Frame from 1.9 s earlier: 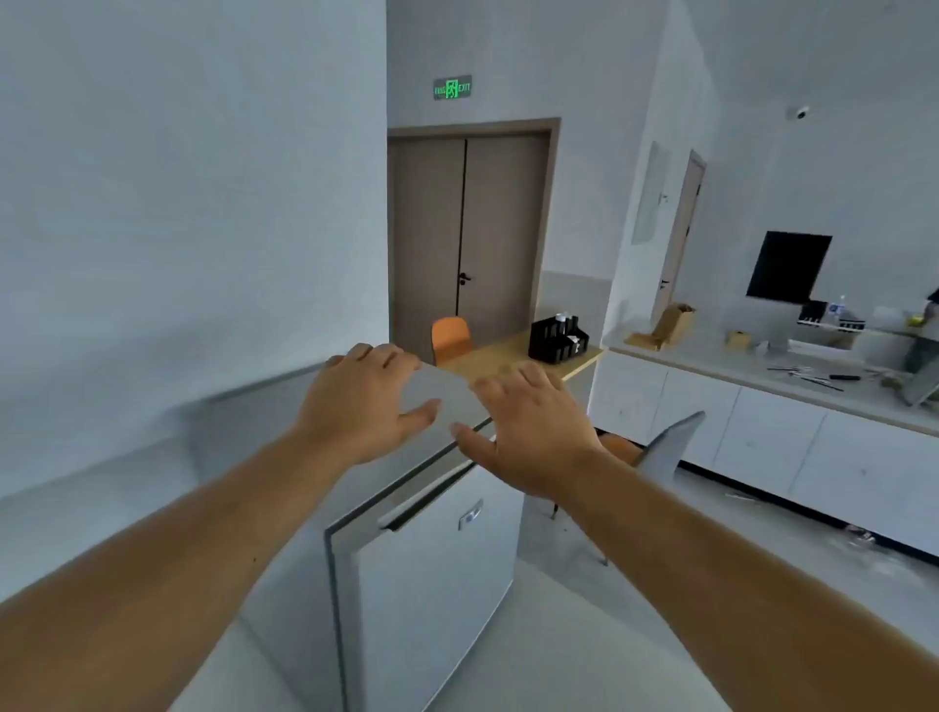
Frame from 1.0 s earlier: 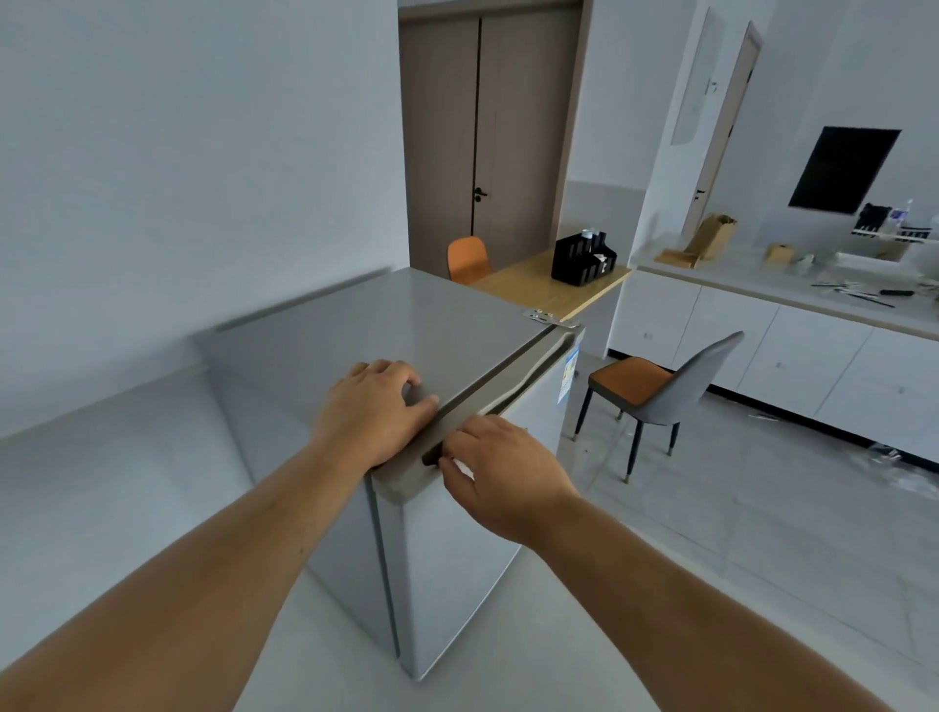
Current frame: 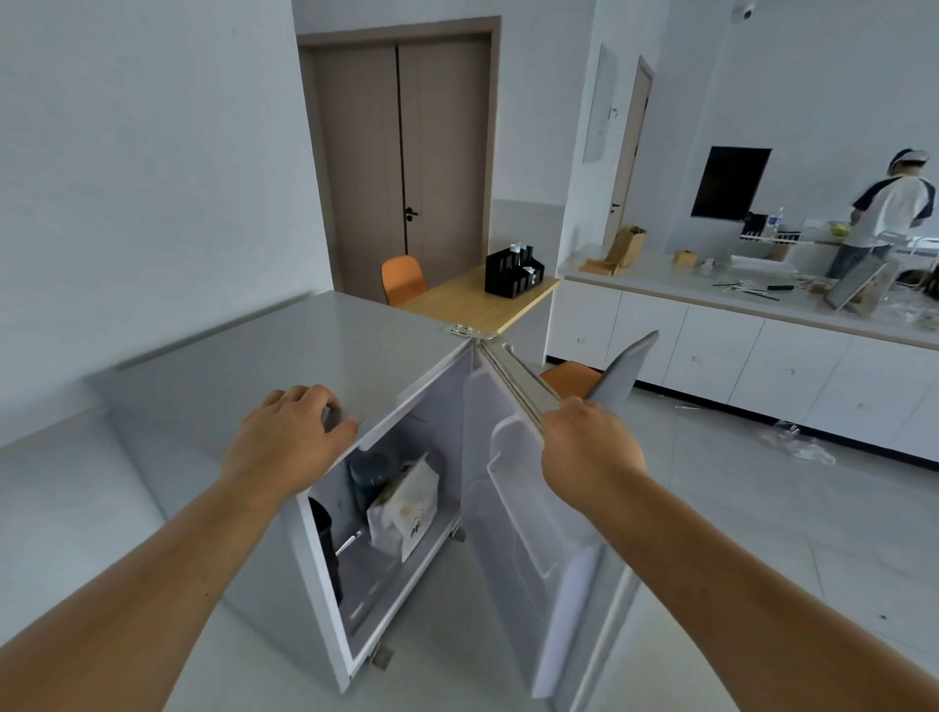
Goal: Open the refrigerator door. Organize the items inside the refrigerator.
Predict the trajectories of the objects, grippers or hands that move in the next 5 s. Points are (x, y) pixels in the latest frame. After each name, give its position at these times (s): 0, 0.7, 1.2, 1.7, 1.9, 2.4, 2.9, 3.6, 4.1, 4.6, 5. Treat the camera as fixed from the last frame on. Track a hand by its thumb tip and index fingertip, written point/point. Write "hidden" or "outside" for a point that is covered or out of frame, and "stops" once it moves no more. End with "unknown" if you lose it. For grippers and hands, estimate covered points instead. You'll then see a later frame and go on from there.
refrigerator door: (546, 529) (601, 483) (585, 469) stops
white bread bag with yellow label: (403, 509) (403, 509) (403, 509) (403, 509) (403, 509) (406, 492) (414, 470) (407, 462) stops
clear plastic cup: (370, 473) (370, 473) (370, 473) (370, 473) (370, 473) (370, 473) (370, 473) (370, 473) (380, 462) (407, 510) (403, 512)
left hand: (353, 416)/(332, 416) (348, 417)/(331, 413) (427, 444)/(420, 423) (428, 518)/(410, 500) (417, 518)/(397, 506) (410, 521)/(383, 501) (437, 493)/(424, 498) (376, 506)/(376, 501) (362, 465)/(359, 464) (393, 524)/(386, 525) (394, 534)/(384, 536)
right hand: (572, 444)/(555, 439) (637, 443)/(634, 415) (471, 486)/(471, 458) (437, 517)/(439, 499) (424, 506)/(429, 503) (407, 484)/(410, 489) (425, 450)/(421, 450) (412, 439)/(407, 427) (394, 452)/(387, 446) (422, 507)/(425, 505) (422, 523)/(418, 517)

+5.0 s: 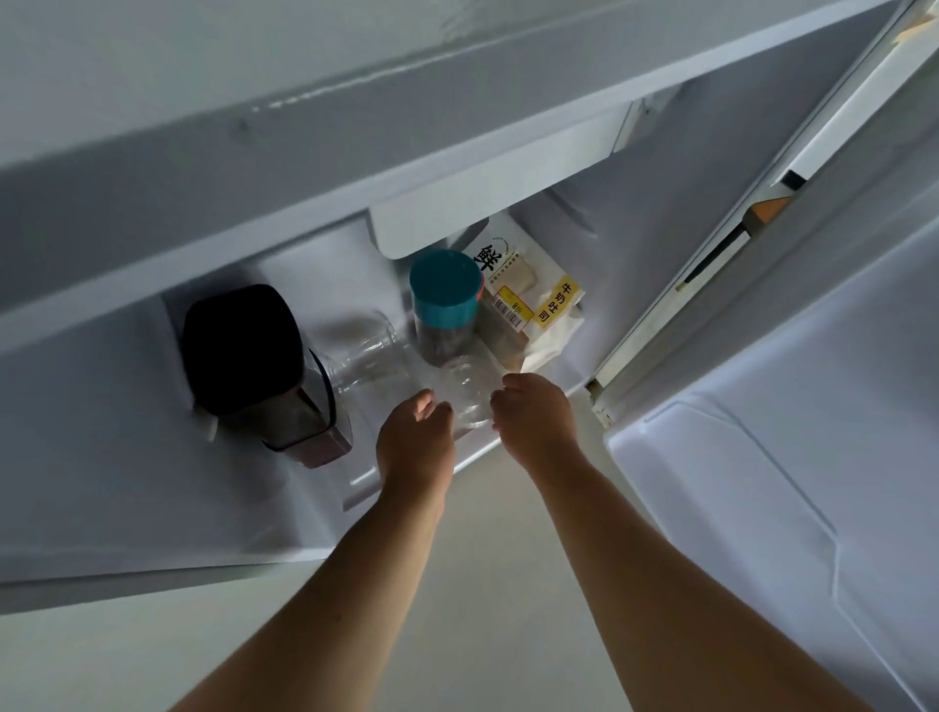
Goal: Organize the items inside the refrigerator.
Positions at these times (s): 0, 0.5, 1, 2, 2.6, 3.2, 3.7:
clear plastic cup: (357, 352) (357, 352) (394, 375) (468, 372) hidden hidden (439, 392)
dark brown plastic container: (257, 364) (257, 364) (257, 364) (257, 364) (257, 364) (257, 353) (357, 340)
left hand: (448, 404)/(436, 389) (396, 399)/(408, 395) (399, 361)/(386, 373) (484, 376)/(447, 363) (328, 379)/(378, 392) (287, 375)/(330, 385) (390, 372)/(426, 379)
right hand: (502, 399)/(501, 381) (398, 362)/(408, 350) (451, 386)/(434, 396) (490, 393)/(497, 366) (410, 333)/(398, 353) (324, 325)/(337, 315) (408, 314)/(415, 310)

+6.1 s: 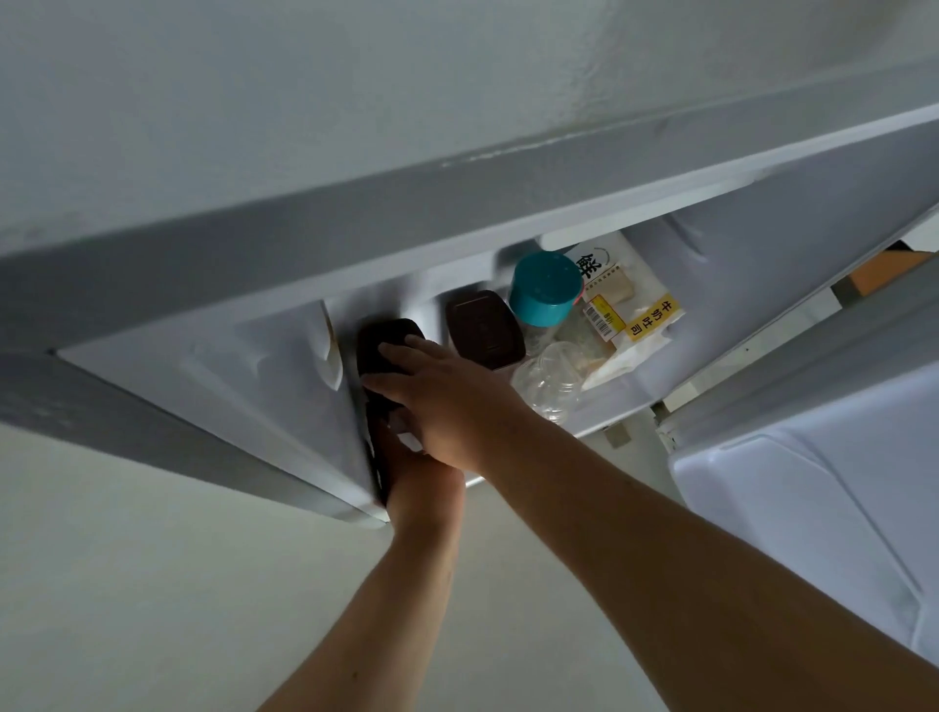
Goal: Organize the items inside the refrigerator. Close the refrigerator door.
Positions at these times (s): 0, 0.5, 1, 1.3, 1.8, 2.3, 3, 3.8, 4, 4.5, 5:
clear plastic cup: (550, 388) (550, 388) (550, 388) (550, 388) (583, 400) (575, 618) outside (180, 545) (187, 536) (190, 552) (158, 619)
clear plastic cup: (552, 377) (552, 377) (552, 377) (552, 377) (589, 390) (583, 617) outside (177, 537) (184, 528) (190, 545) (162, 604)
dark brown plastic container: (387, 364) (411, 354) (425, 370) stops
right hand: (395, 410)/(364, 370) (426, 402)/(386, 361) (482, 387)/(481, 354) (608, 363)/(593, 403) (580, 366)/(570, 395) (577, 519)/(571, 509) (313, 659)/(356, 629) (284, 505)/(321, 513) (285, 502)/(325, 509) (291, 523)/(332, 524) (423, 625)/(453, 600)

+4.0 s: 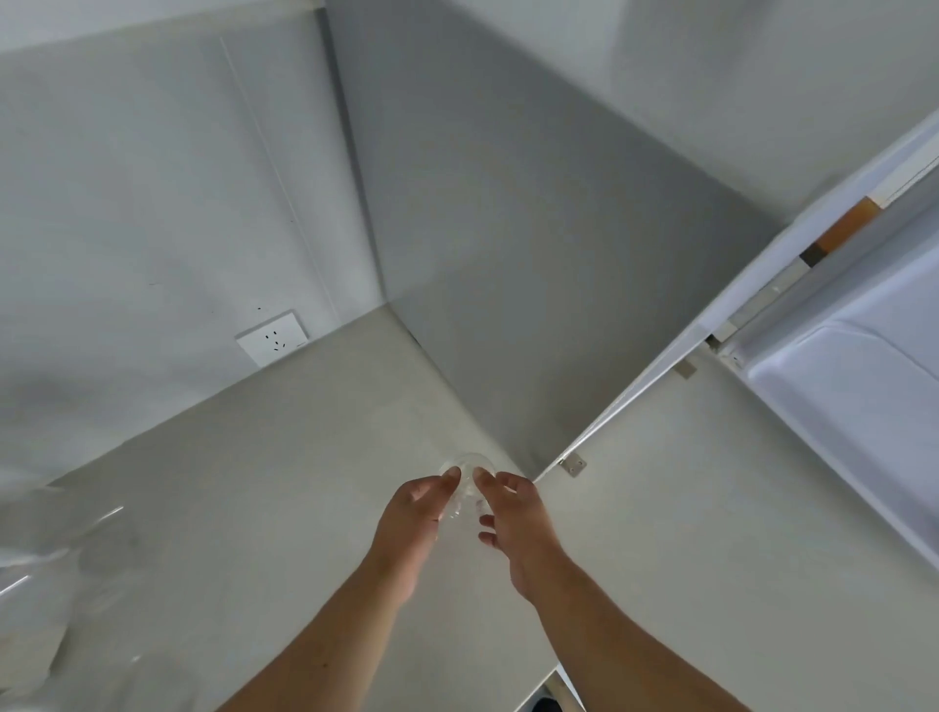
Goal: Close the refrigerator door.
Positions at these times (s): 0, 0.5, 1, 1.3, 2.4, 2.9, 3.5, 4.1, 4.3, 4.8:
refrigerator door: (858, 360) (858, 360) (858, 360) (858, 360) (854, 364) (819, 376) (705, 357) (649, 335) stops
clear plastic cup: (465, 489) (481, 494) (520, 525) hidden hidden hidden hidden hidden hidden hidden
clear plastic cup: (465, 482) (481, 487) (519, 514) hidden hidden hidden hidden hidden hidden hidden
left hand: (457, 466)/(459, 492) (459, 477)/(452, 504) (686, 495)/(665, 475) (921, 448)/(828, 374) outside outside outside outside outside outside
right hand: (476, 470)/(492, 476) (506, 476)/(519, 477) (695, 483)/(684, 478) outside/(894, 394) outside outside outside outside outside outside

